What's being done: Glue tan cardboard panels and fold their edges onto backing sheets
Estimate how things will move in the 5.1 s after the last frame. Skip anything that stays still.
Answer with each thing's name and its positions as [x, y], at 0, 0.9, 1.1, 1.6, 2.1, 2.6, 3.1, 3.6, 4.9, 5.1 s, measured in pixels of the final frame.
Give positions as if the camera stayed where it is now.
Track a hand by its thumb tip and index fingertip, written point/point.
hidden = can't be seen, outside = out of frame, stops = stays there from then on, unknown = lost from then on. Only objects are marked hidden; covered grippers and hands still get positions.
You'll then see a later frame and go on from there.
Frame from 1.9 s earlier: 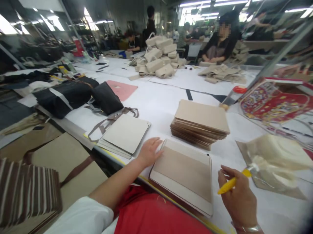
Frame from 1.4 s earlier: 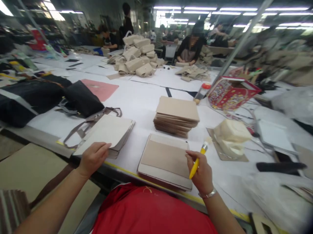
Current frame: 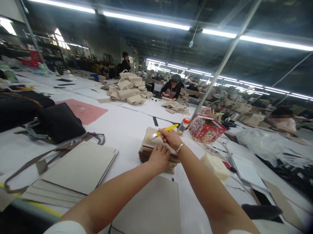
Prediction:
yellow glue brush: [164, 131] [185, 141] [193, 164] [200, 141] [209, 129] [186, 189] outside [184, 223] [179, 215] [180, 216]
tan cardboard panel: [156, 139] [156, 139] [156, 139] [165, 143] [164, 137] [150, 160] [152, 206] [150, 198] stops
left hand: [172, 164]/[170, 149] [168, 154]/[166, 149] [167, 154]/[166, 148] [167, 159]/[164, 154] [159, 142]/[161, 143] [149, 189]/[144, 178] [128, 194]/[125, 199] [128, 186]/[124, 192] [127, 187]/[123, 190] [127, 188]/[123, 191]
right hand: [159, 129]/[159, 133] [182, 142]/[181, 140] [186, 161]/[182, 156] [195, 139]/[191, 139] [201, 122]/[194, 125] [178, 182]/[181, 182] [181, 226]/[185, 227] [175, 213]/[180, 216] [171, 211]/[176, 209] [172, 211]/[176, 209]

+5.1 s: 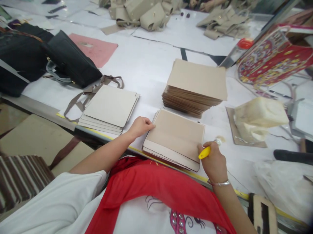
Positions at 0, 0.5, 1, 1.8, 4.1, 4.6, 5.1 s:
yellow glue brush: [207, 150] [206, 150] [212, 151] [222, 127] outside outside outside
left hand: [155, 126]/[151, 128] [155, 126]/[151, 128] [157, 128]/[151, 129] [179, 144]/[183, 137] unknown
right hand: [199, 146]/[204, 145] [200, 146]/[203, 146] [202, 147]/[209, 147] [223, 121]/[210, 121] outside outside outside

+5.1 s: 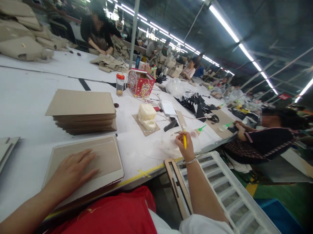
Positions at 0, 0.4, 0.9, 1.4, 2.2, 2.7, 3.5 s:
yellow glue brush: [184, 138] [131, 149] [114, 149] [111, 134] [111, 134] [117, 132] [160, 116]
thin translucent strip: [175, 142] [110, 161] [79, 155] [79, 143] [81, 142] [83, 143] [84, 145]
left hand: [96, 168]/[97, 155] [106, 152]/[114, 152] [63, 155]/[65, 154] [53, 149]/[49, 159] [58, 148]/[49, 157] [56, 149]/[50, 150] [99, 157]/[101, 147]
right hand: [176, 139]/[179, 135] [122, 159]/[125, 150] [106, 153]/[109, 147] [104, 138]/[107, 133] [104, 136]/[107, 131] [110, 135]/[115, 128] [156, 117]/[158, 120]

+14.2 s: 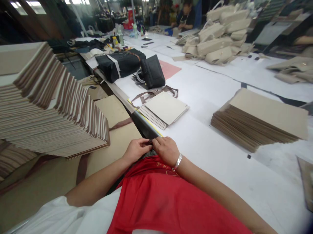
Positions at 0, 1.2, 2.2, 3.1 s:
small dark round object: [150, 142] [144, 142] [146, 139] [145, 138]
left hand: [154, 146]/[153, 142] [145, 147]/[146, 146] [146, 141]/[148, 140] [145, 139]/[147, 137]
right hand: [154, 145]/[154, 145] [147, 147]/[146, 145] [148, 140]/[149, 144] [150, 141]/[149, 143]

